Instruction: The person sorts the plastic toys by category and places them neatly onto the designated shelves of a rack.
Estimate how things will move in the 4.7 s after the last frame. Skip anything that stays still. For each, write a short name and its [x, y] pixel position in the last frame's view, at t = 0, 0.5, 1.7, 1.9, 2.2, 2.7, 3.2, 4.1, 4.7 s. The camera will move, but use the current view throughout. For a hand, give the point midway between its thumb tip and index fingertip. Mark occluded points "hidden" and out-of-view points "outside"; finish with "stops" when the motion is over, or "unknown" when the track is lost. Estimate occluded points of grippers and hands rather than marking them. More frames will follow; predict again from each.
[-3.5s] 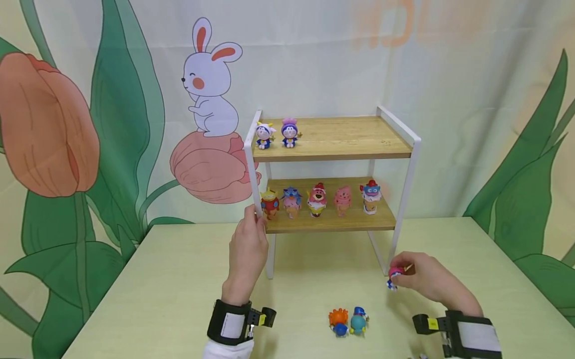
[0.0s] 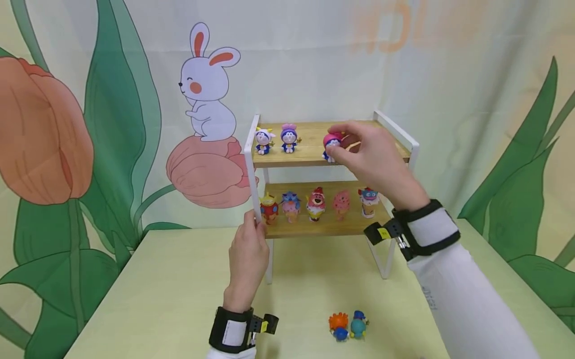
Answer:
pink-hooded Doraemon figurine: [332, 147] [318, 138] stops
right hand: [317, 147] [305, 139] [303, 137] [303, 136] [306, 137] [337, 163] [345, 227] [330, 293] [322, 304]

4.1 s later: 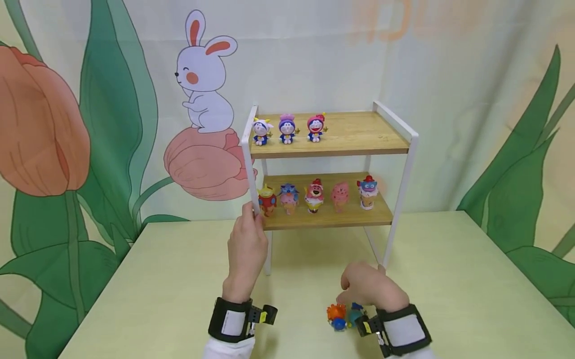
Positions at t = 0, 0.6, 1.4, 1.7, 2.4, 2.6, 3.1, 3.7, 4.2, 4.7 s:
orange crab-hooded Doraemon figurine: [337, 316] [335, 317] [334, 293] [332, 285] [341, 268] [343, 262] [345, 250] [348, 251] [359, 239] [358, 219]
right hand: [328, 286] [321, 297] [317, 280] [317, 273] [318, 257] [320, 253] [326, 241] [330, 243] [335, 232] [336, 216]

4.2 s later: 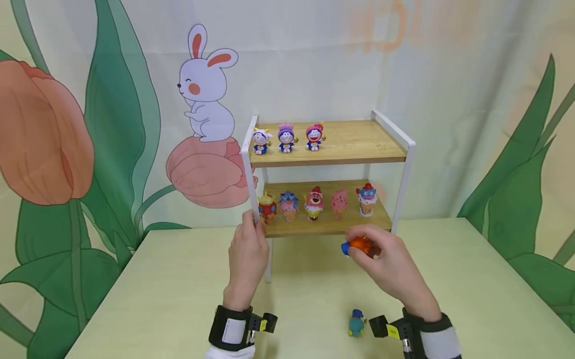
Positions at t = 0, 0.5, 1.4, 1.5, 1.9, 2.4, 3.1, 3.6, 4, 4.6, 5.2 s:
orange crab-hooded Doraemon figurine: [358, 246] [357, 226] [348, 143] [345, 141] [340, 137] stops
right hand: [335, 239] [335, 223] [329, 148] [327, 145] [322, 140] [320, 141] [318, 137] [325, 124] [337, 136] [333, 220] [333, 301]

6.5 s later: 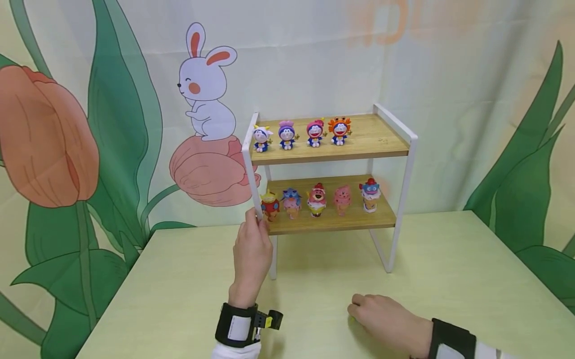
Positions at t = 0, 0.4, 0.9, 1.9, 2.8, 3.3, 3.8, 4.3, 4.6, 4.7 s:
teal-hooded Doraemon figurine: hidden [349, 304] [355, 274] [371, 135] [363, 130] stops
right hand: [345, 301] [338, 293] [340, 264] [352, 140] [344, 129] [346, 130] [342, 129] [340, 126] [342, 118] [342, 117]

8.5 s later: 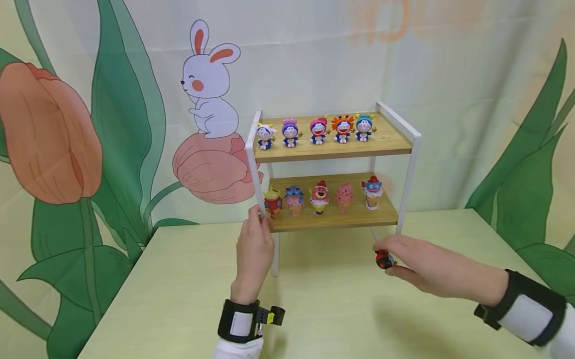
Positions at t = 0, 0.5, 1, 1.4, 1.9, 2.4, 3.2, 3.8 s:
black-and-red-hooded Doraemon figurine: [385, 259] [387, 214] [401, 127] [396, 117] [388, 124] stops
right hand: [363, 254] [364, 214] [375, 139] [371, 126] [365, 129] [363, 132] [361, 131] [366, 126]

